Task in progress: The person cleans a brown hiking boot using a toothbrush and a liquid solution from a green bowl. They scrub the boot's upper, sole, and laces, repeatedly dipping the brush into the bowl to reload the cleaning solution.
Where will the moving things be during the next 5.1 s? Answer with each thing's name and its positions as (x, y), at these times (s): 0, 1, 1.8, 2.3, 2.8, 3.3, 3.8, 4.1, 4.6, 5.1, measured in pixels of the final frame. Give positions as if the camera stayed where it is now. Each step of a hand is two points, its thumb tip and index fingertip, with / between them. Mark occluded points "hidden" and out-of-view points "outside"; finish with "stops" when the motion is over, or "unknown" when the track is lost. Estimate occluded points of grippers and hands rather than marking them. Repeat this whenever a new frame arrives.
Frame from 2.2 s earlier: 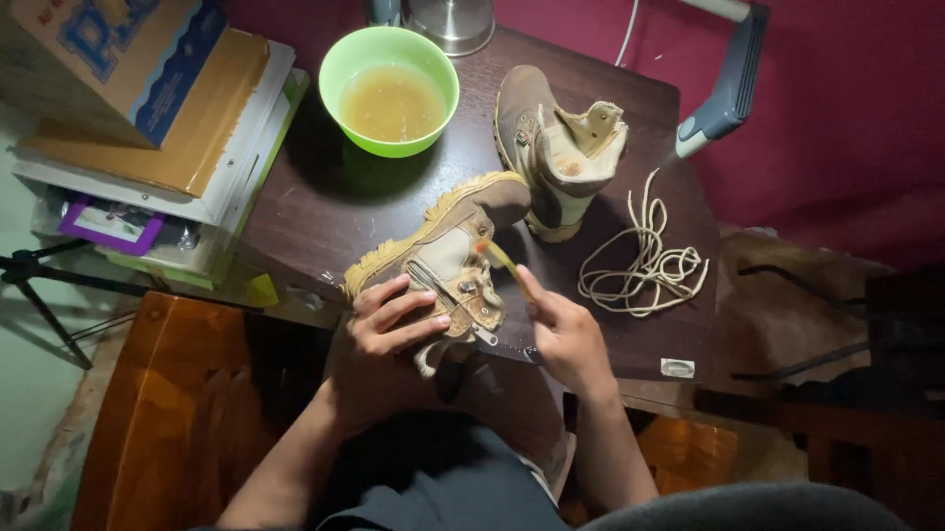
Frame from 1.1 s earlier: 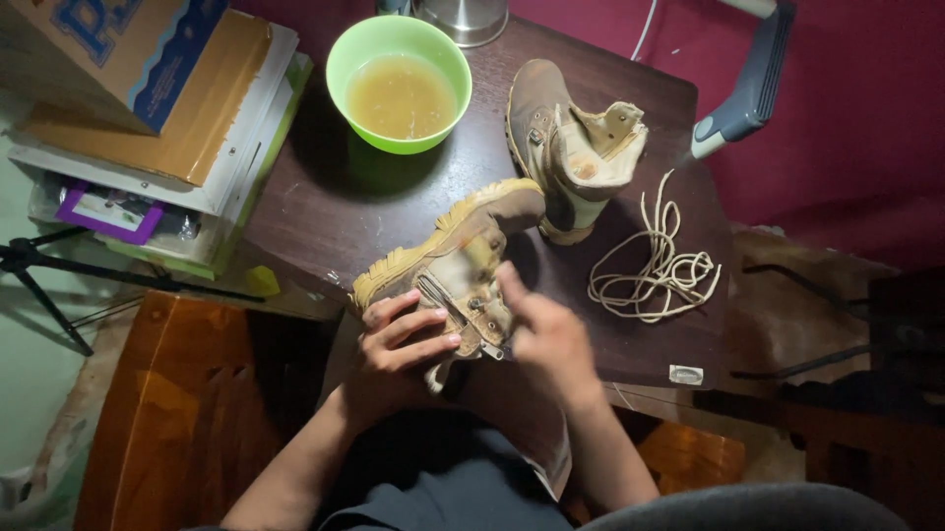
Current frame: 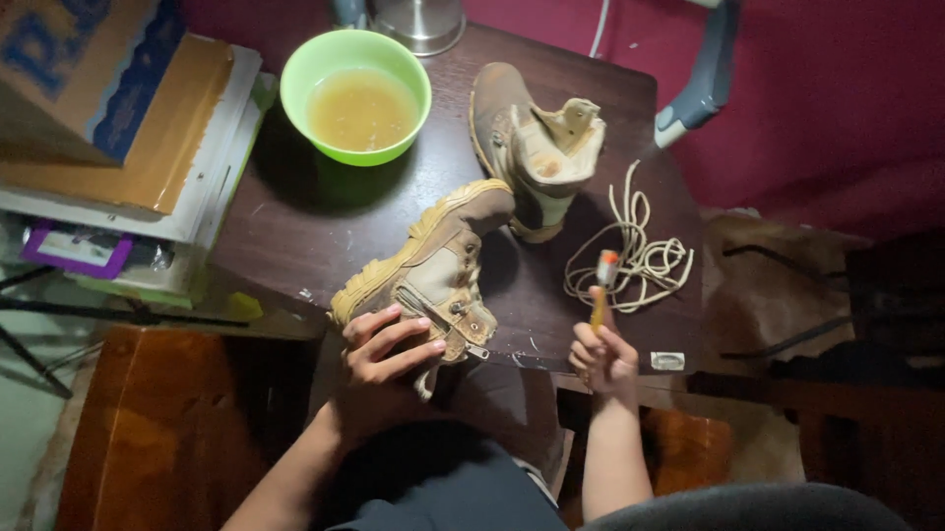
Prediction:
brown hiking boot with laces: (431, 276) (435, 252) (461, 247) (461, 245) (455, 239) (433, 237) (426, 251) (427, 258) (430, 261) (430, 267)
yellow toothbrush with orange tip: (601, 292) (585, 293) (585, 298) (587, 296) (488, 322) (445, 282) (442, 274) (419, 312) (413, 337) (421, 335)
left hand: (452, 409)/(449, 351) (440, 336)/(438, 306) (464, 285)/(432, 263) (449, 308)/(430, 280) (440, 291)/(406, 292) (365, 283)/(368, 282) (343, 274)/(350, 266) (341, 277)/(342, 266) (345, 284)/(349, 271) (341, 288)/(348, 279)
right hand: (603, 328)/(604, 290) (596, 334)/(579, 286) (594, 342)/(579, 291) (596, 341)/(580, 291) (513, 360)/(501, 323) (486, 312)/(454, 287) (494, 301)/(456, 277) (479, 337)/(429, 320) (485, 349)/(430, 337) (494, 351)/(438, 337)

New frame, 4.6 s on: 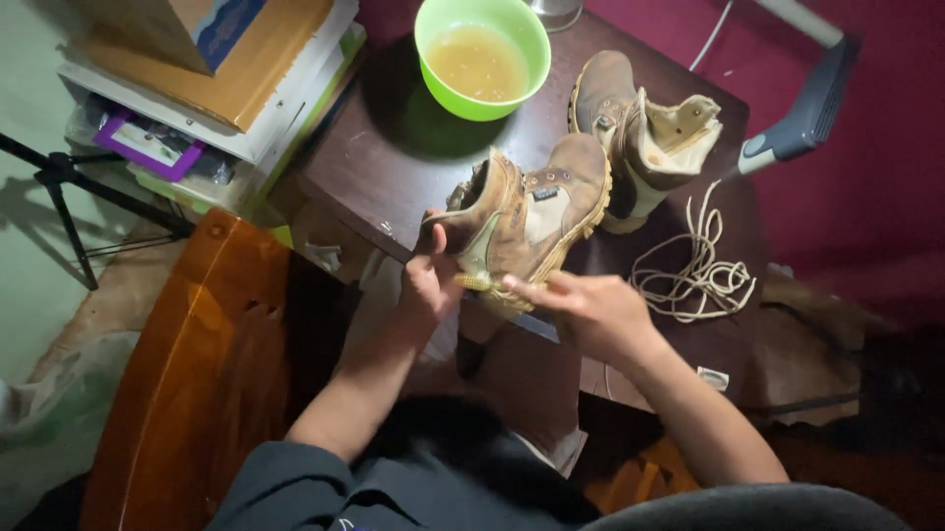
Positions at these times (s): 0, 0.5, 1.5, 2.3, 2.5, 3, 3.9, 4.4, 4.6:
brown hiking boot with laces: (526, 218) (526, 224) (520, 224) (515, 222) (517, 225) (517, 221) (519, 289) (529, 290) (531, 287)
yellow toothbrush with orange tip: (495, 286) (502, 286) (571, 233) (509, 265) (539, 194) (488, 289) (552, 317) (555, 309) (562, 299)
left hand: (439, 222)/(446, 210) (437, 223)/(444, 216) (463, 244)/(436, 216) (411, 220)/(438, 199) (413, 217)/(439, 196) (417, 222)/(445, 218) (537, 225)/(493, 253) (527, 218)/(487, 255) (519, 225)/(488, 255)
right hand: (562, 313)/(513, 289) (568, 318)/(521, 291) (607, 298)/(580, 232) (548, 297)/(524, 281) (574, 240)/(543, 207) (550, 313)/(503, 291) (598, 351)/(559, 318) (588, 349)/(562, 315) (594, 342)/(577, 299)

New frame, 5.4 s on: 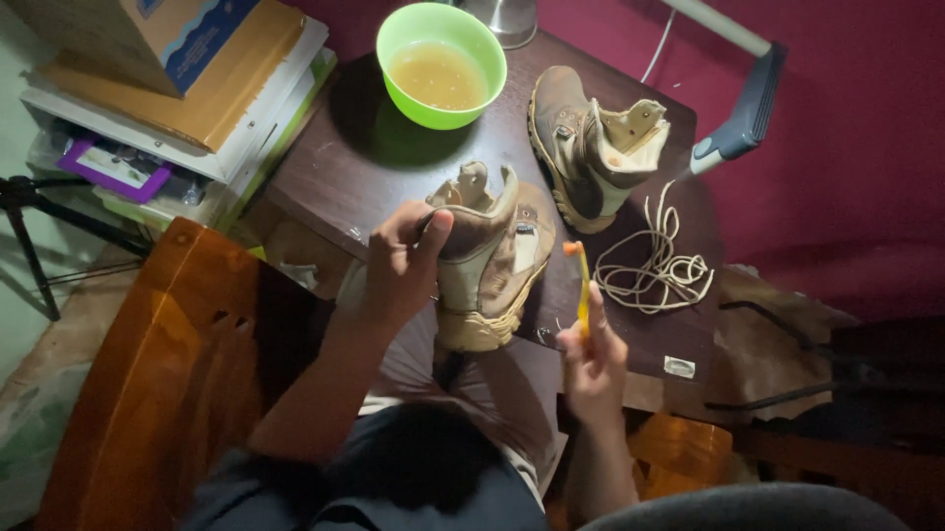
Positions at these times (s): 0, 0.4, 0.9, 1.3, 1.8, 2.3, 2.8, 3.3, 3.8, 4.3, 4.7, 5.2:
brown hiking boot with laces: (490, 260) (521, 284) (520, 294) (503, 272) (444, 287) (443, 283) (427, 296) (454, 260) (484, 257) (483, 266) stops
yellow toothbrush with orange tip: (582, 288) (652, 323) (675, 312) (699, 313) (585, 310) (505, 266) (561, 254) (612, 303) (620, 312) (553, 240) (496, 303) (519, 295)
left hand: (448, 209)/(442, 242) (432, 273)/(471, 274) (495, 352)/(489, 347) (450, 302)/(455, 298) (371, 330)/(395, 310) (369, 323)/(390, 310) (351, 334)/(367, 349) (436, 329)/(414, 316) (521, 349)/(516, 361) (518, 354)/(516, 363) (512, 356)/(510, 363) (504, 356)/(501, 368)
right hand: (567, 336)/(593, 291) (515, 368)/(636, 327) (559, 373)/(681, 335) (637, 348)/(723, 317) (575, 354)/(601, 312) (528, 321)/(511, 272) (577, 315)/(568, 259) (603, 336)/(620, 296) (609, 344)/(629, 310) (573, 284)/(564, 243) (547, 342)/(507, 304) (583, 336)/(529, 303)

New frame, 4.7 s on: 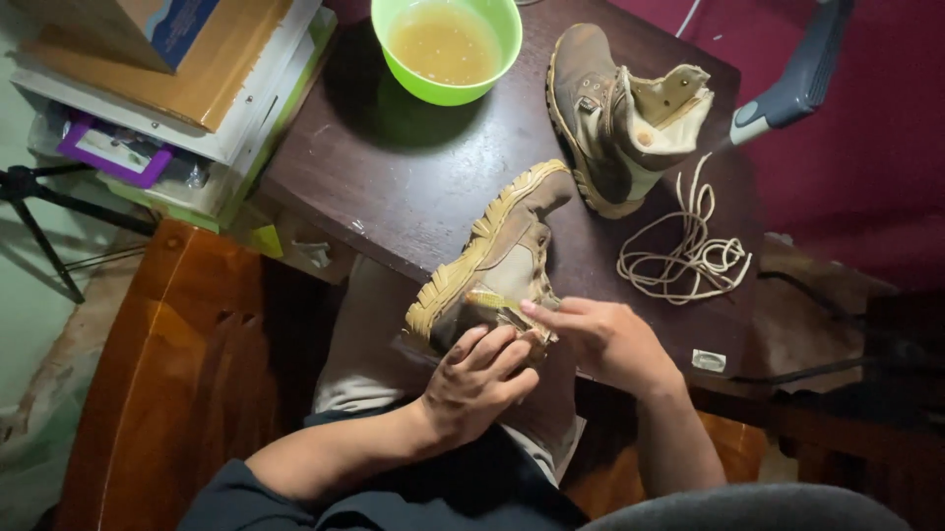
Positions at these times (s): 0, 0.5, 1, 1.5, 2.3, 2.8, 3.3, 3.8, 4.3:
brown hiking boot with laces: (493, 265) (492, 269) (493, 247) (511, 217) (635, 122) (650, 105) stops
brown hiking boot without laces: (623, 119) (623, 119) (623, 119) (650, 156) (753, 265) (597, 320) (455, 288) (473, 261) (470, 256)
yellow toothbrush with orange tip: (509, 305) (533, 302) (695, 113) (786, 181) (915, 426) (833, 293) (457, 124) (483, 37) (484, 57)
left hand: (527, 370)/(524, 376) (518, 369)/(515, 381) (485, 333)/(492, 355) (499, 295)/(506, 307) (646, 170)/(637, 140) (531, 193)/(526, 142) (453, 228)/(433, 191) (435, 215)/(415, 212) (437, 207)/(396, 228)
right hand: (565, 346)/(521, 309) (605, 352)/(545, 308) (629, 170)/(714, 99) (695, 189)/(718, 192) (790, 374)/(817, 382) (715, 332)/(736, 312) (456, 178)/(454, 139) (519, 77)/(493, 39) (538, 64)/(500, 37)

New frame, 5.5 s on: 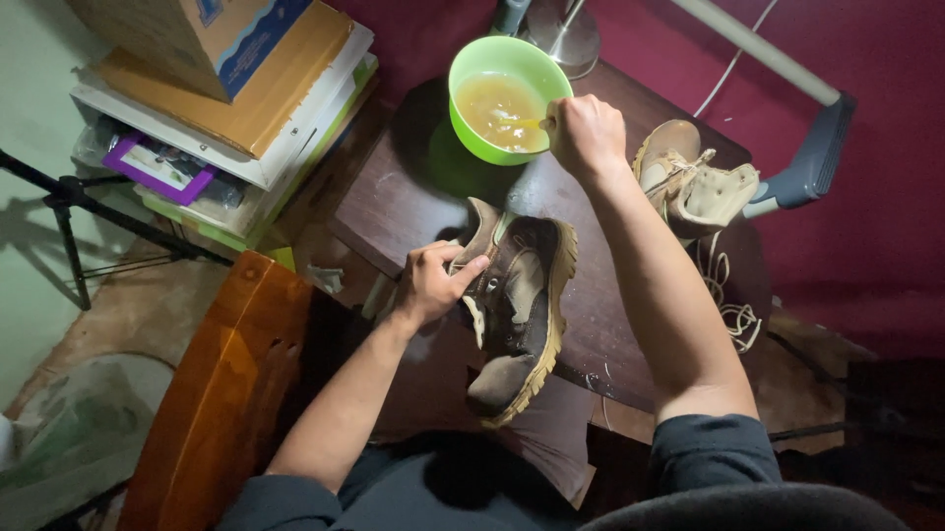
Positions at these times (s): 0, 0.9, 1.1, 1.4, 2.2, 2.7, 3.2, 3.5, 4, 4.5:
brown hiking boot without laces: (517, 310) (513, 308) (514, 309) (513, 309) (514, 310) (515, 311) (515, 311) (517, 309) (542, 311) (559, 326)
yellow toothbrush with orange tip: (529, 124) (547, 110) (560, 124) (552, 117) (555, 108) (560, 99) (561, 111) (578, 114) (608, 301) (583, 337)
left hand: (486, 258)/(442, 279) (483, 258)/(442, 280) (483, 259)/(462, 276) (483, 260)/(461, 277) (478, 260)/(457, 276) (479, 260)/(462, 275) (480, 258)/(460, 276) (484, 258)/(463, 276) (537, 265)/(513, 262) (545, 270)/(523, 282)
right hand: (552, 122)/(563, 137) (602, 126)/(578, 105) (599, 148)/(588, 130) (593, 149)/(583, 140) (589, 152)/(573, 118) (592, 159)/(579, 111) (581, 151)/(583, 143) (593, 150)/(594, 130) (646, 336)/(623, 308) (631, 357)/(597, 340)

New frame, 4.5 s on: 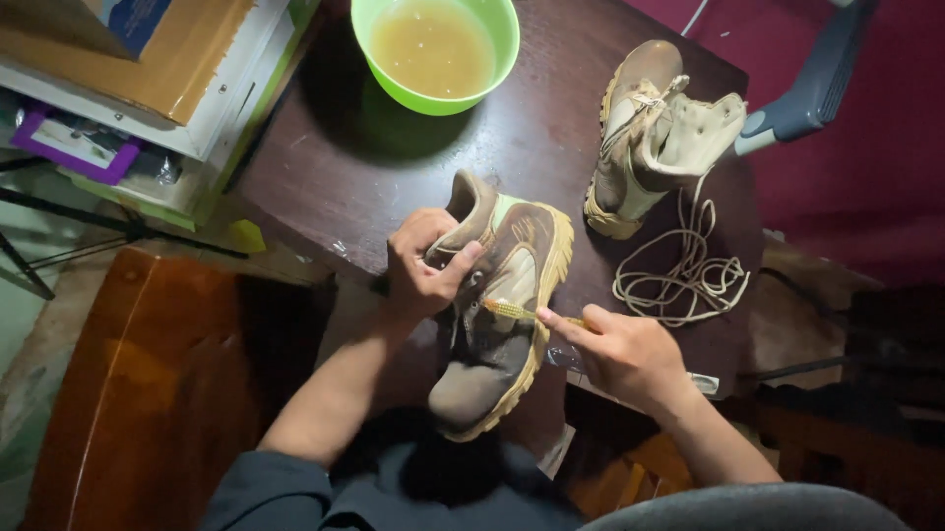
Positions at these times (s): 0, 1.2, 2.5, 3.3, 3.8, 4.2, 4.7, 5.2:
yellow toothbrush with orange tip: (529, 314) (519, 327) (567, 290) (561, 282) (561, 298) (568, 273) (544, 316) (558, 313)
left hand: (478, 242)/(455, 257) (481, 246)/(468, 256) (481, 249)/(461, 259) (484, 244)/(474, 253) stops
right hand: (583, 335)/(544, 318) (598, 368)/(536, 328) (668, 318)/(583, 284) (639, 308)/(577, 280) (641, 339)/(579, 294) (628, 313)/(583, 274) (633, 357)/(563, 315) (632, 349)/(571, 314)

